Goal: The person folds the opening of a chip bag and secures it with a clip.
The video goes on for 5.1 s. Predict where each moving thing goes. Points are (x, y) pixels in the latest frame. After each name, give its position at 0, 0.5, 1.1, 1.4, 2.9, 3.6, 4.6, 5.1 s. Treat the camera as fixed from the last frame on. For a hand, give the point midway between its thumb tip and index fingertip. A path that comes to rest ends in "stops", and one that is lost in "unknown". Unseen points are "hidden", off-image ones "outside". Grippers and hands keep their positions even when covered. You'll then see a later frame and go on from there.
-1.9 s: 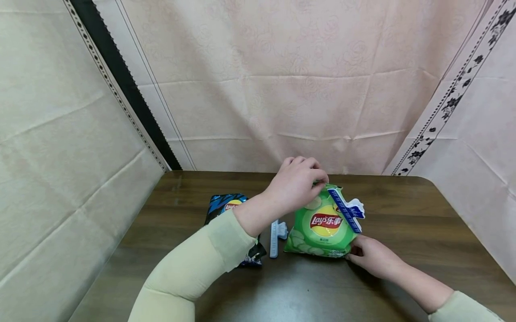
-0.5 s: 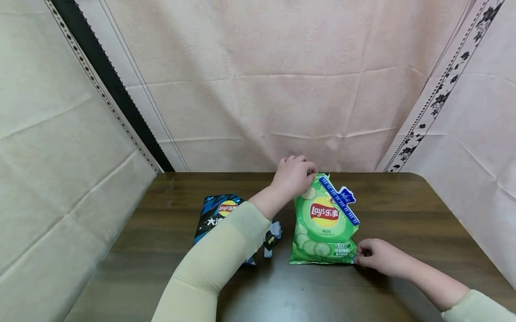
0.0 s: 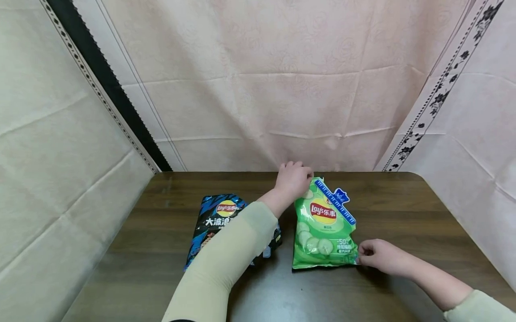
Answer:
left hand: (310, 178) (304, 193) (303, 200) (303, 198) (301, 191) (296, 194) (253, 201) (236, 195)
right hand: (357, 262) (362, 262) (361, 260) (361, 259) (360, 255) (357, 246) (321, 251) (294, 257)

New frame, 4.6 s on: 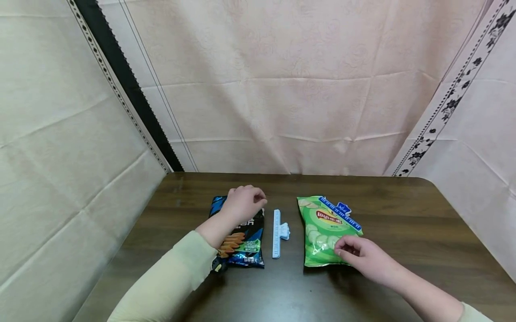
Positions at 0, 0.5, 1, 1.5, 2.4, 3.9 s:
left hand: (264, 201) (247, 196) (235, 194) (225, 193) (230, 196) (226, 184)
right hand: (332, 252) (305, 257) (285, 259) (267, 261) (259, 267) (259, 269)

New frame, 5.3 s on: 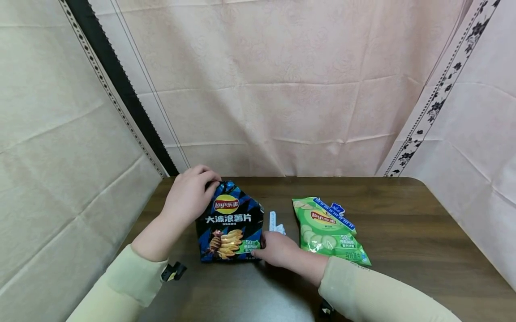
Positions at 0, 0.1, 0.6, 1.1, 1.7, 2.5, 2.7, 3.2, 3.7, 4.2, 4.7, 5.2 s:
left hand: (218, 183) (218, 183) (223, 186) (222, 187) (222, 188) (221, 188) (221, 188) (220, 188) (221, 186) (227, 187) (225, 191) (220, 195)
right hand: (253, 250) (253, 249) (253, 247) (256, 244) (261, 218) stops

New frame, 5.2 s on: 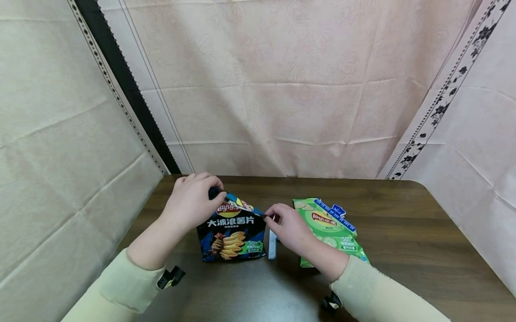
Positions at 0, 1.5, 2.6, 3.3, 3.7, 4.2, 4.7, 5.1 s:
right hand: (262, 219) (259, 218) (261, 215) (270, 219) (274, 222) stops

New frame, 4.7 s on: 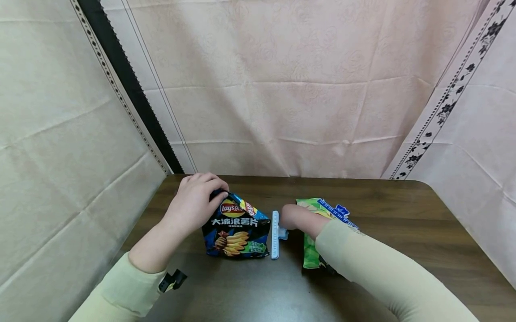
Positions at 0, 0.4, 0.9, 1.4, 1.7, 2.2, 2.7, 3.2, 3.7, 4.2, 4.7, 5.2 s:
light blue bag clip: (277, 234) (279, 233) (278, 233) (278, 232) (277, 231) (276, 229) (274, 218) (279, 207) (280, 209) (277, 211) (275, 212) (274, 220)
right hand: (280, 225) (277, 223) (275, 222) (274, 221) (273, 223) (274, 222) (275, 212) (283, 203) (284, 205) (281, 208) (280, 212) (279, 218)

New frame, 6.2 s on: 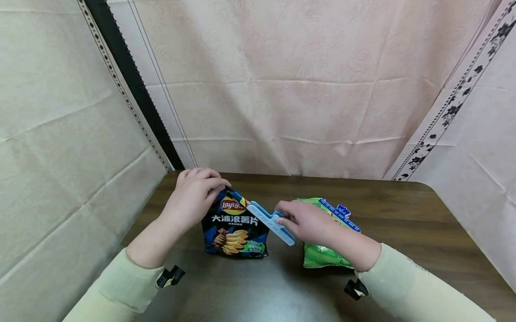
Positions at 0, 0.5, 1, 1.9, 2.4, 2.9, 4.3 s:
light blue bag clip: (272, 222) (270, 220) (259, 213) (254, 208) (253, 207) (253, 207) (252, 201)
right hand: (274, 220) (271, 217) (261, 210) (254, 203) (253, 203) (253, 203) (268, 234)

